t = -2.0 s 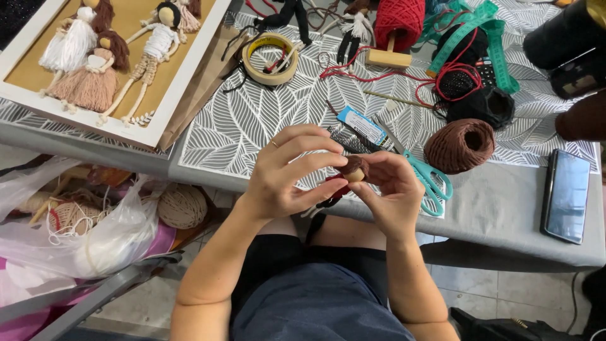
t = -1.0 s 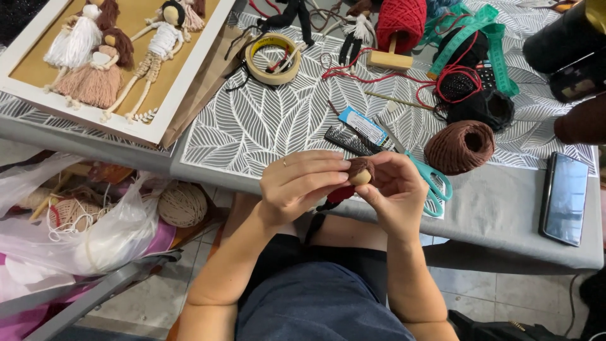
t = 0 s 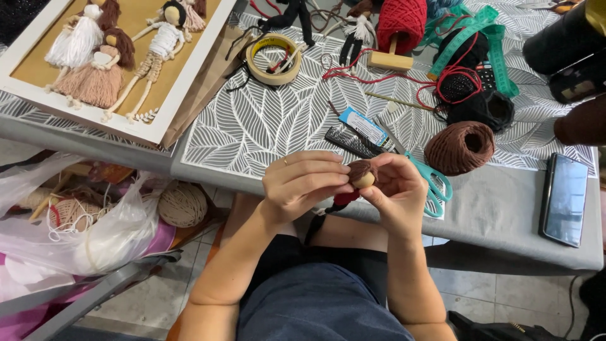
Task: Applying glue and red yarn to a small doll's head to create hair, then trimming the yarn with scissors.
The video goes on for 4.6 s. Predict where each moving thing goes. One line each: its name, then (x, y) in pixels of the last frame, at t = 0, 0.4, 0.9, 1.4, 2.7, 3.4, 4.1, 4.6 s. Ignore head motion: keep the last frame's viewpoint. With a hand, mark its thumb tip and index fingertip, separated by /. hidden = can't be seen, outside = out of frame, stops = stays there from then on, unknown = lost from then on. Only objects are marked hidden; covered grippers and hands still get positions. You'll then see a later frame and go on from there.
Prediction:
small yarn doll with red top and brown hair: (349, 189) (349, 189) (348, 184) (345, 187) (346, 195) (337, 194) (341, 193) (345, 195)
blue glue tube: (365, 128) (365, 128) (365, 128) (365, 128) (365, 128) (365, 124) (432, 159) (421, 179)
left hand: (351, 182)/(349, 177) (358, 184)/(358, 168) (354, 176)/(351, 158) (361, 181)/(357, 147) (358, 181)/(354, 152) (341, 169)/(338, 151) (343, 164)/(339, 147) (347, 167)/(341, 148)
right hand: (360, 188)/(376, 160) (355, 190)/(374, 162) (354, 181)/(377, 160) (356, 178)/(374, 165) (373, 164)/(378, 161) (374, 135)/(379, 129) (419, 159)/(429, 151) (403, 171)/(416, 172)

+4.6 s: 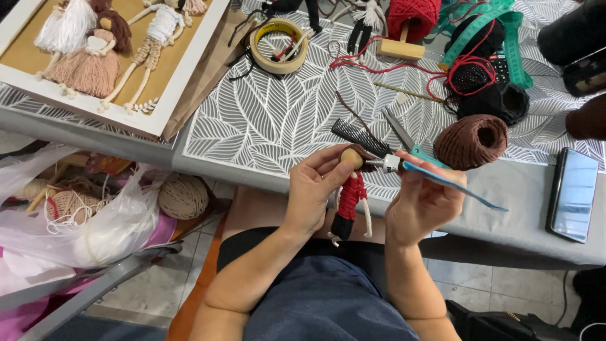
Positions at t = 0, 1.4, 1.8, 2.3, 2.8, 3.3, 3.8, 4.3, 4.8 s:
small yarn doll with red top and brown hair: (351, 191) (337, 188) (314, 185) (332, 184) (336, 189) (341, 191) (345, 192) stops
blue glue tube: (434, 177) (473, 155) (361, 107) stops
left hand: (354, 162)/(348, 142) (338, 162)/(333, 142) (314, 162)/(309, 141) (336, 164)/(329, 141) (344, 169)/(338, 142) (346, 173)/(340, 145) (351, 176)/(343, 146) (348, 175)/(342, 145) (358, 191)/(351, 153)
right hand: (413, 167)/(426, 168) (443, 149)/(466, 143) (365, 119)/(379, 86) (365, 157)/(352, 153) (349, 165)/(351, 165) (355, 168)/(361, 172) (356, 174)/(362, 174) (364, 186)/(356, 184) (372, 180)/(370, 176)

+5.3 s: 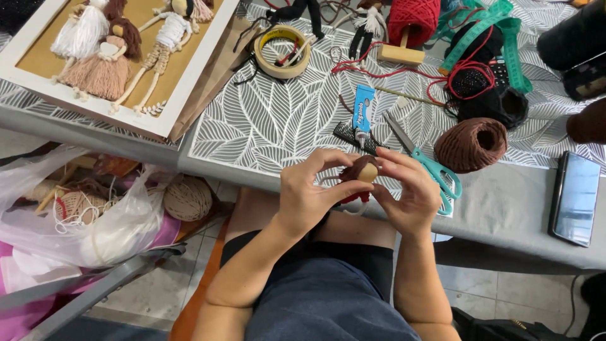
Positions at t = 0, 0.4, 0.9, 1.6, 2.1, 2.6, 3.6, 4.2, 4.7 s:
small yarn doll with red top and brown hair: (357, 188) (357, 195) (355, 202) (355, 203) (364, 190) (344, 177) (347, 188) stops
left hand: (371, 183)/(352, 161) (364, 185)/(361, 165) (361, 179)/(368, 167) (365, 189)/(369, 187) (364, 187)/(362, 179) (366, 176)/(358, 149) (350, 181)/(347, 147) (352, 171)/(353, 149) (354, 172)/(362, 146)
right hand: (366, 182)/(383, 164) (366, 184)/(380, 165) (368, 189)/(379, 165) (366, 190)/(378, 167) (363, 186)/(398, 151) (361, 169)/(395, 151) (340, 193)/(355, 167) (351, 172)/(367, 167) (345, 180)/(367, 170)

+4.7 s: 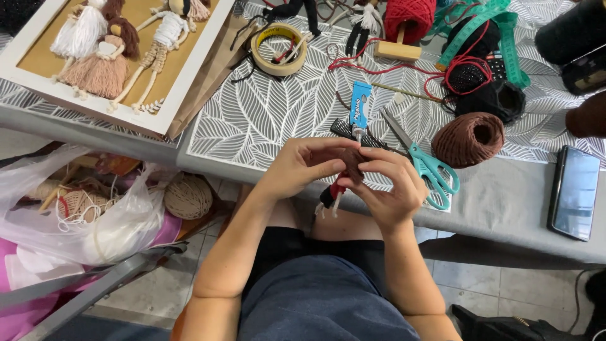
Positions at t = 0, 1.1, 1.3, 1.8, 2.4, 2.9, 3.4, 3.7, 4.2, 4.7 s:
small yarn doll with red top and brown hair: (342, 182) (330, 159) (334, 160) (338, 161) (335, 157) (335, 168) (339, 168) (338, 168) (331, 163) (335, 171)
teal-handled scissors: (417, 154) (417, 154) (420, 152) (431, 167) (387, 195) (386, 170) (392, 163) (390, 167) (405, 186) (397, 194)
left hand: (349, 167)/(357, 142) (329, 141)/(341, 128) (335, 142)/(344, 131) (343, 142)/(343, 130) (348, 164)/(333, 141) (339, 175)/(334, 182) (348, 178)/(340, 148) (347, 176)/(350, 155) (340, 172)/(339, 151) (342, 180)/(344, 166)
right hand: (340, 175)/(361, 165) (411, 159)/(406, 143) (430, 181)/(426, 169) (443, 195)/(444, 167) (364, 207)/(367, 206) (345, 193)/(365, 174) (352, 181)/(372, 168) (348, 181)/(372, 170) (383, 191)/(401, 175) (381, 211)/(410, 186)

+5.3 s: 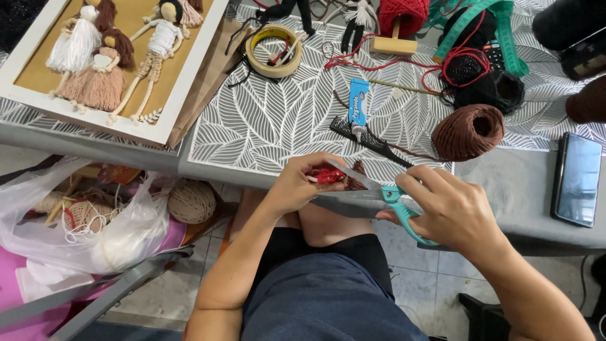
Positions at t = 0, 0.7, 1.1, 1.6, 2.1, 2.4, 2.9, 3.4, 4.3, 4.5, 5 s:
small yarn doll with red top and brown hair: (334, 176) (335, 175) (335, 175) (334, 173) (335, 174) (335, 171) (335, 172) (337, 174) (337, 169) (333, 161) (334, 164)
teal-handled scissors: (389, 193) (391, 194) (390, 193) (388, 190) (386, 188) (388, 188) (386, 187) (384, 208) (389, 180) (396, 193) (400, 188)
left hand: (342, 187)/(347, 170) (343, 187)/(347, 170) (343, 189)/(348, 169) (343, 187)/(349, 168) (337, 188)/(350, 166) (343, 187)/(349, 170) (344, 187)/(349, 172) (344, 187)/(348, 172) (351, 179)/(351, 158) (346, 172)/(346, 152) (343, 174)/(344, 159)
right hand: (376, 211)/(403, 187) (380, 205)/(413, 191) (378, 208)/(411, 190) (377, 204)/(411, 190) (373, 204)/(408, 186) (378, 199)/(411, 188) (374, 198)/(410, 187) (411, 186)/(409, 198) (362, 175)/(366, 172) (370, 204)/(387, 194) (384, 198)/(415, 180)

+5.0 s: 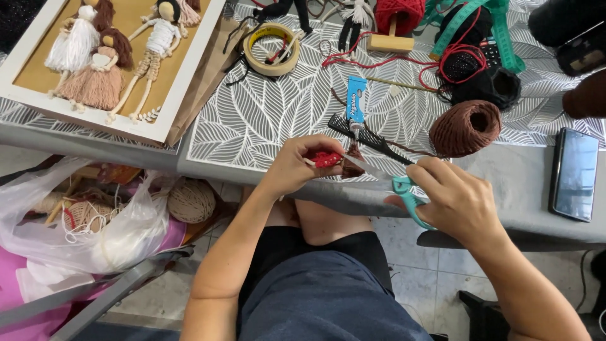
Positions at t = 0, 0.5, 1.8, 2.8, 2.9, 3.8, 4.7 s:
teal-handled scissors: (399, 185) (391, 180) (390, 179) (391, 209) (404, 190) (371, 186) (390, 180)
right hand: (383, 194)/(414, 176) (376, 194)/(407, 173) (376, 188)/(417, 178) (427, 192)/(406, 188) (406, 182)/(411, 180) (355, 204)/(356, 190) (378, 187)/(401, 168)

